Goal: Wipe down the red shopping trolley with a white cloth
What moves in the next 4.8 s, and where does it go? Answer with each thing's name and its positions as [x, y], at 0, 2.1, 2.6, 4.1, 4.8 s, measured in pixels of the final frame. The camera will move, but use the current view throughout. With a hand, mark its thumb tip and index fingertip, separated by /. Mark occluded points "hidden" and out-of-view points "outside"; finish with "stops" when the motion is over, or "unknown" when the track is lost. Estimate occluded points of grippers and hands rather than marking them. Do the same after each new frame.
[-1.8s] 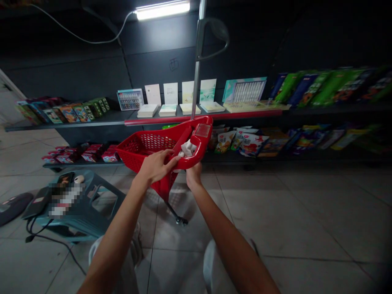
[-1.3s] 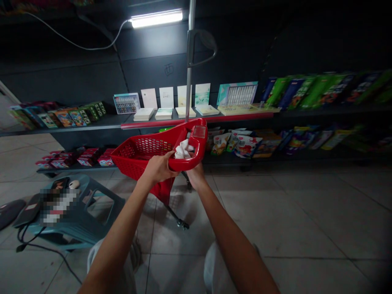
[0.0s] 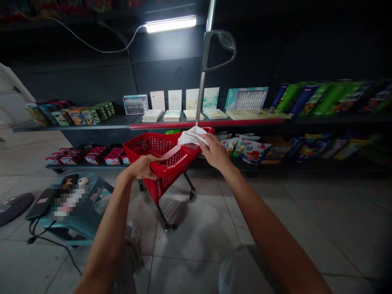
red shopping trolley: [165, 159] [156, 171] [147, 173] [137, 167] [150, 169]
white cloth: [192, 137] [211, 95] [181, 147] [135, 154] [175, 155]
left hand: [155, 178]/[167, 160] [166, 162]/[163, 168] [143, 164]/[146, 168] [129, 162]/[120, 149] [121, 157]/[118, 158]
right hand: [200, 143]/[196, 137] [227, 86]/[215, 78] [178, 155]/[180, 143] [138, 162]/[137, 167] [178, 161]/[179, 161]

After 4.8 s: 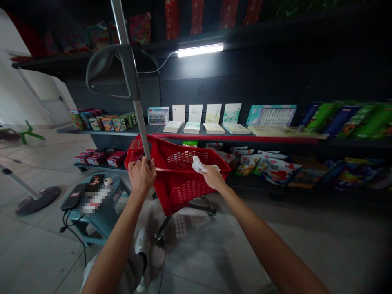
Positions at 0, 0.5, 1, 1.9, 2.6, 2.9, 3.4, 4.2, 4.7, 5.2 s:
red shopping trolley: [178, 176] [185, 175] [188, 174] [189, 168] [191, 169] [193, 169] [190, 170] stops
white cloth: [198, 165] [228, 176] [236, 175] [190, 184] [182, 189] [174, 179] [173, 207] [236, 179] [220, 184] [206, 189]
left hand: [153, 161]/[149, 162] [156, 159]/[153, 159] [162, 167]/[160, 163] [170, 169]/[170, 170] [170, 170]/[171, 173] [172, 172]/[170, 172] [165, 172]/[165, 170] [165, 174]/[166, 175] stops
right hand: [201, 171]/[201, 171] [235, 182]/[229, 173] [239, 181]/[241, 168] [187, 190]/[193, 183] [177, 195]/[180, 191] [177, 184]/[178, 179] [175, 208]/[171, 207] [234, 182]/[240, 180] unknown

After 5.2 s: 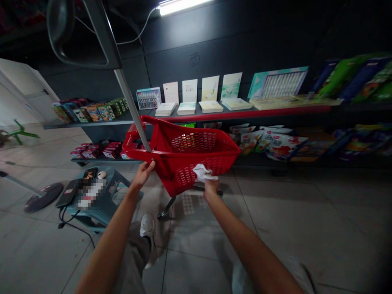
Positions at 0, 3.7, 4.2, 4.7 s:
white cloth: [203, 173] hidden [232, 162] [226, 169]
left hand: [154, 162]/[157, 166] [143, 160]/[151, 158] [141, 156]/[148, 151] unknown

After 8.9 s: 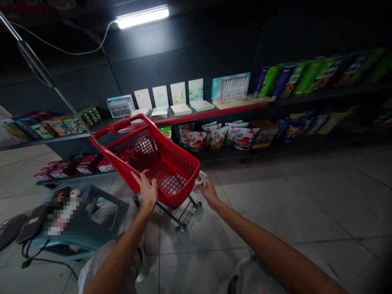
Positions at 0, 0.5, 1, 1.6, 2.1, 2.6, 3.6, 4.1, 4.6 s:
red shopping trolley: hidden hidden [154, 166] [162, 169] [166, 173] [170, 180] [167, 183] [169, 182] [170, 179]
white cloth: [200, 180] [199, 173] [197, 165] [189, 164] [186, 147] [188, 139] hidden [158, 136] [167, 170]

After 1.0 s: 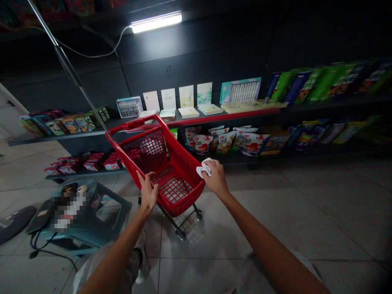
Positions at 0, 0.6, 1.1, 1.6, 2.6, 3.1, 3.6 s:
red shopping trolley: [160, 167] [169, 171] [173, 175] [176, 182] [173, 184] [175, 184] [176, 181]
white cloth: [204, 168] [197, 168] [194, 150] [196, 142] hidden [166, 137] [172, 171]
left hand: [157, 185]/[155, 174] [151, 186]/[154, 172] [151, 187]/[158, 179] [150, 177]/[146, 164] stops
right hand: [204, 171]/[202, 165] [198, 171]/[193, 163] [195, 152]/[191, 144] [196, 144]/[194, 137] unknown

